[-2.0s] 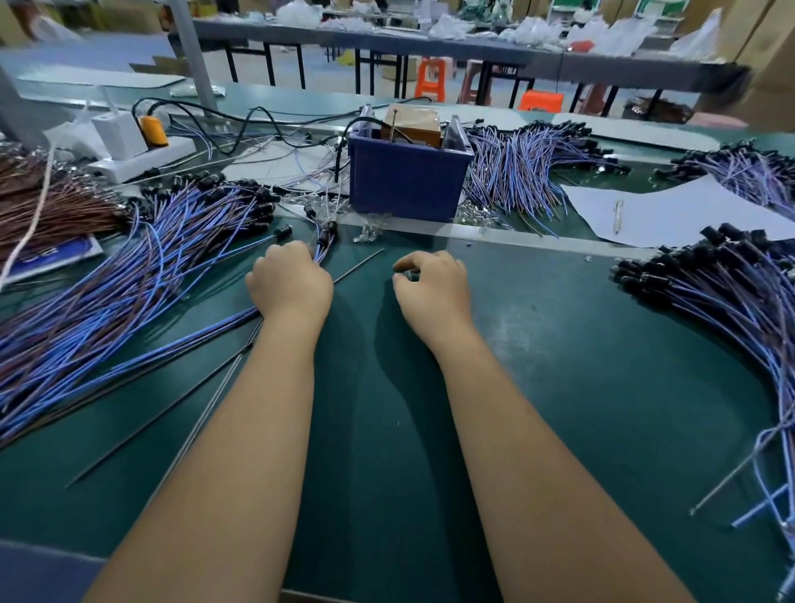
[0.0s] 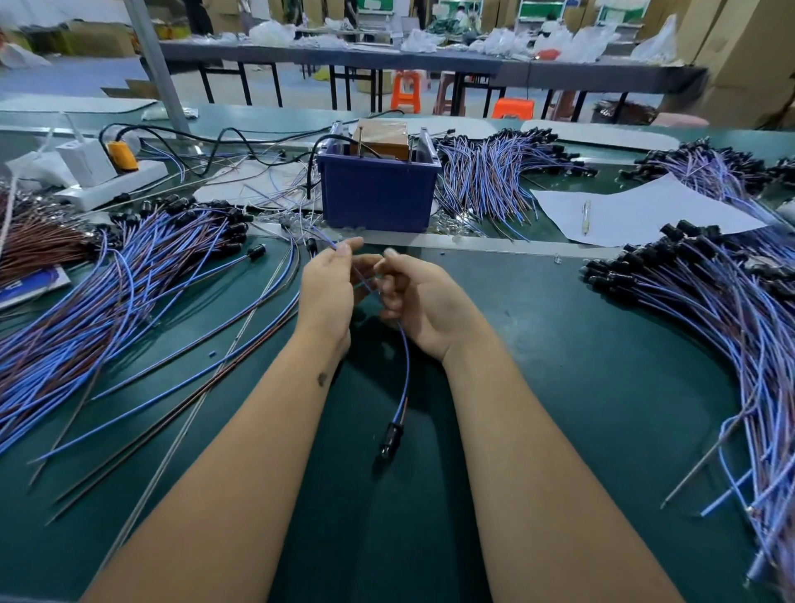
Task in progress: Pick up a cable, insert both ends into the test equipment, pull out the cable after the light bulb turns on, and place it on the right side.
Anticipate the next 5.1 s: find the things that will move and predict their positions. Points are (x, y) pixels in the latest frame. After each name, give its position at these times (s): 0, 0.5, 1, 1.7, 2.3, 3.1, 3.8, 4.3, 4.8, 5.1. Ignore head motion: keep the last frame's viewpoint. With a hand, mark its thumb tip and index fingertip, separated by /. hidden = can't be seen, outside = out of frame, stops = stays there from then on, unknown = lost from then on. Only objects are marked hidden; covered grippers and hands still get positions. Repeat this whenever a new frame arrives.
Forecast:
blue and brown cable with black bulb socket: (395, 317) (386, 314) (399, 312) (422, 307) (423, 309) (425, 311) (425, 311) (425, 310) (422, 314) (398, 291)
left hand: (342, 246)/(364, 244) (368, 261)/(380, 274) (385, 270)/(395, 278) (345, 237)/(341, 222) (345, 220)/(344, 199) (351, 227)/(350, 207) (348, 231)/(349, 208) (348, 229)/(349, 208) (350, 228)/(352, 210) (374, 224)/(386, 225)

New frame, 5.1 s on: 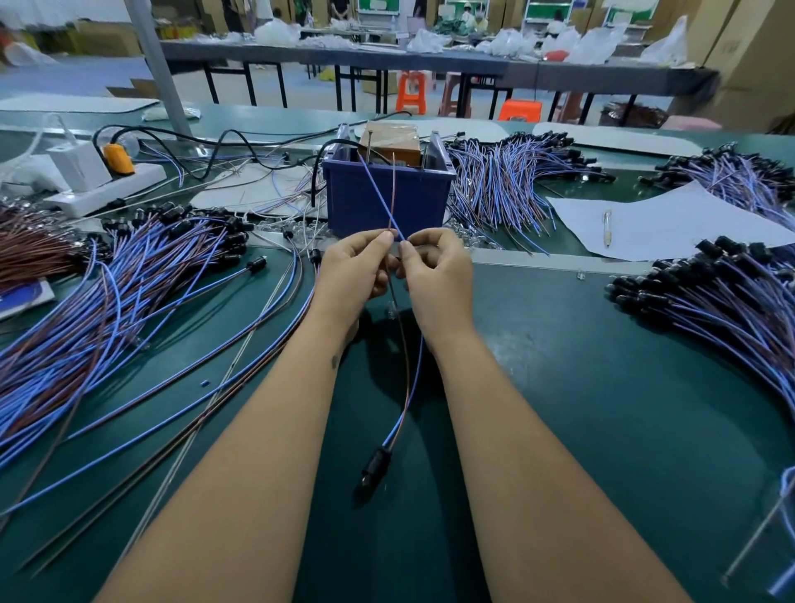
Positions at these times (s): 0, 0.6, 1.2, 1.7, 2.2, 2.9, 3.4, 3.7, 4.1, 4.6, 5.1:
blue and brown cable with black bulb socket: (410, 311) (381, 236) (605, 318) outside hidden hidden hidden hidden hidden hidden hidden
blue and brown cable with black bulb socket: (211, 395) (211, 395) (211, 395) (211, 395) (211, 395) (227, 384) (374, 341) (391, 358) (410, 376) (381, 363) (372, 361)
left hand: (385, 238)/(398, 239) (319, 226)/(330, 230) (558, 313)/(563, 315) (742, 457)/(772, 455) (384, 276)/(409, 265) (293, 296)/(296, 284) (432, 263)/(447, 261) unknown
right hand: (403, 245)/(407, 243) (417, 238)/(403, 228) (691, 243)/(663, 260) outside (424, 285)/(422, 263) (392, 303)/(388, 289) (421, 271)/(404, 276) unknown

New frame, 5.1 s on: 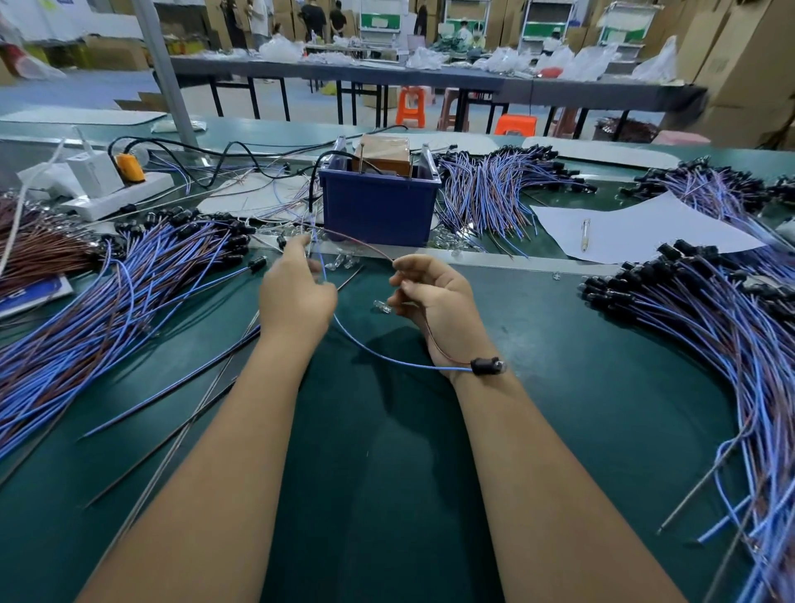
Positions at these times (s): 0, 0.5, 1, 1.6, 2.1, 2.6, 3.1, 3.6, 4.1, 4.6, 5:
blue and brown cable with black bulb socket: (356, 342) (375, 326) (356, 342) (347, 341) (345, 316) (348, 297) (349, 293) (351, 296) (350, 298) stops
left hand: (320, 284)/(308, 233) (371, 288)/(337, 307) (337, 297)/(337, 304) (327, 296)/(325, 299) (341, 265)/(353, 257) (336, 254)/(350, 255) (340, 262)/(351, 265) (346, 264)/(358, 267) stops
right hand: (400, 287)/(392, 268) (413, 274)/(418, 234) (404, 289)/(395, 251) (417, 258)/(405, 269) (404, 270)/(397, 258) (419, 253)/(413, 243) (411, 265)/(403, 252) (403, 269)/(395, 258) (401, 272)/(390, 264) (402, 274)/(389, 268) (403, 276)/(389, 271)

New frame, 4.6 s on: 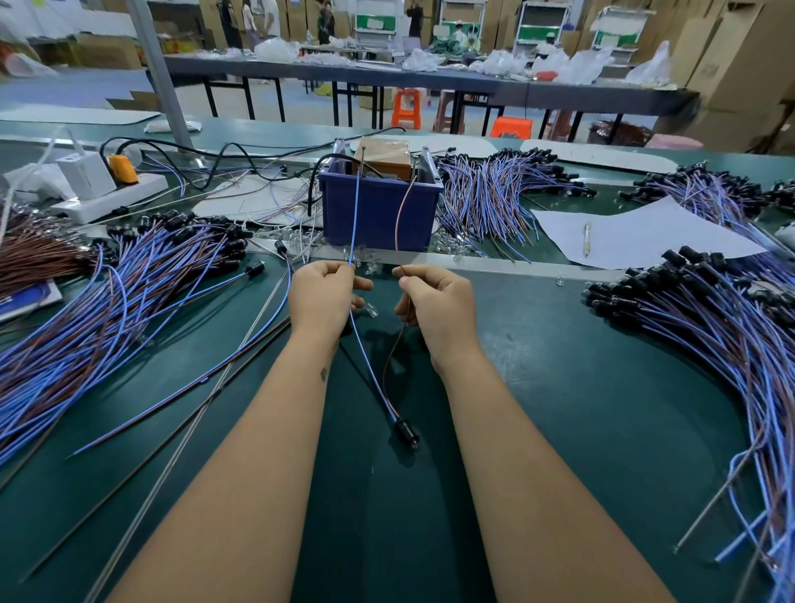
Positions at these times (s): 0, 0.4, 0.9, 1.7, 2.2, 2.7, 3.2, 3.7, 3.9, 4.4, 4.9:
blue and brown cable with black bulb socket: (350, 310) (351, 311) (351, 311) (352, 311) (353, 313) (374, 316) (364, 274) (422, 250) (463, 285) outside (784, 418)
left hand: (344, 269)/(357, 272) (345, 271)/(358, 273) (346, 271)/(358, 273) (349, 270)/(359, 272) (348, 268)/(359, 270) (379, 257)/(398, 269) (344, 242)/(340, 256) (379, 254)/(366, 256) (438, 294)/(428, 296) (749, 425)/(777, 412) (614, 383)/(655, 380)
right hand: (405, 280)/(391, 274) (406, 283)/(392, 277) (433, 276)/(420, 270) (437, 275)/(426, 273) (444, 278)/(434, 273) (382, 281)/(387, 272) (359, 286)/(360, 252) (483, 251)/(468, 237) (539, 255)/(519, 254) (708, 253)/(685, 280) (658, 283)/(666, 254)

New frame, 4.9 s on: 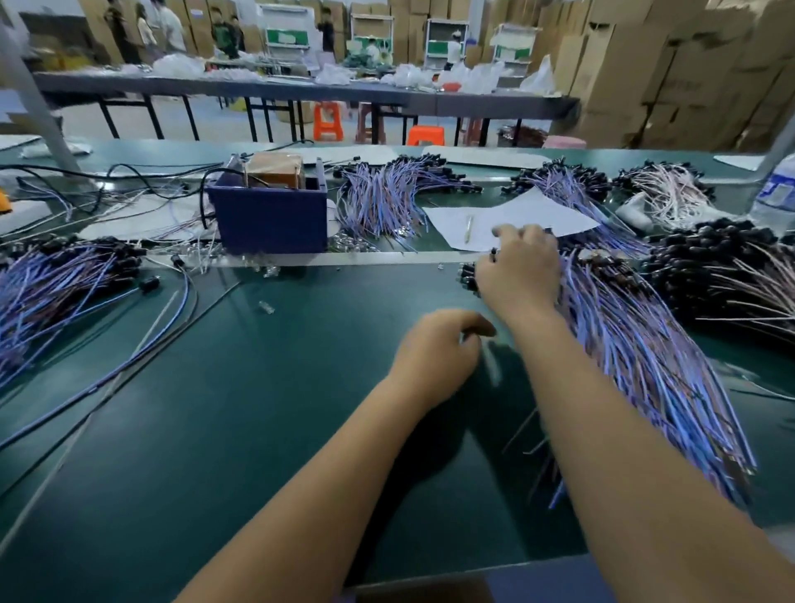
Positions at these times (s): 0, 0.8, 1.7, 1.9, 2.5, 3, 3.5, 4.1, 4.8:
blue and brown cable with black bulb socket: (128, 363) (119, 373) (117, 347) (153, 302) (252, 287) (240, 317) (248, 319) (268, 312) (234, 307)
left hand: (463, 337)/(493, 331) (201, 296)/(190, 302) (145, 259)/(155, 263) (208, 241)/(214, 242) (287, 276)/(288, 275) (252, 294)/(241, 271) (276, 288)/(281, 275) (295, 305)/(305, 274) (245, 283)/(248, 275)
right hand: (494, 255)/(500, 232) (278, 307)/(274, 303) (276, 296)/(264, 296) (284, 290)/(262, 289) (284, 262)/(270, 253) (244, 335)/(238, 329) (289, 280)/(275, 276) (305, 276)/(299, 273) (331, 277)/(324, 261)

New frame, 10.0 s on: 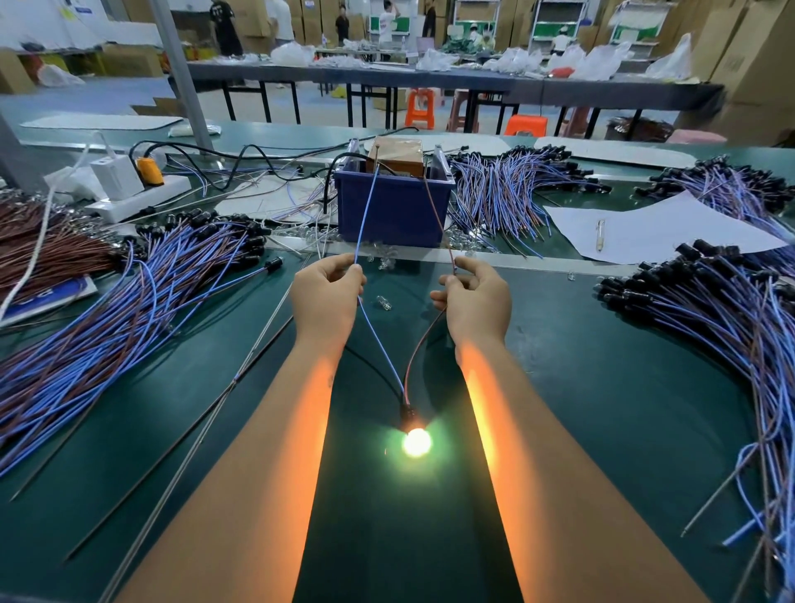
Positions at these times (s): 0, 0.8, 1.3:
blue and brown cable with black bulb socket: (359, 298) (394, 315) (381, 279)
left hand: (355, 268)/(365, 259) (392, 263)/(399, 280) (358, 248)/(366, 259)
right hand: (455, 280)/(454, 258) (404, 284)/(390, 271) (394, 297)/(384, 261)

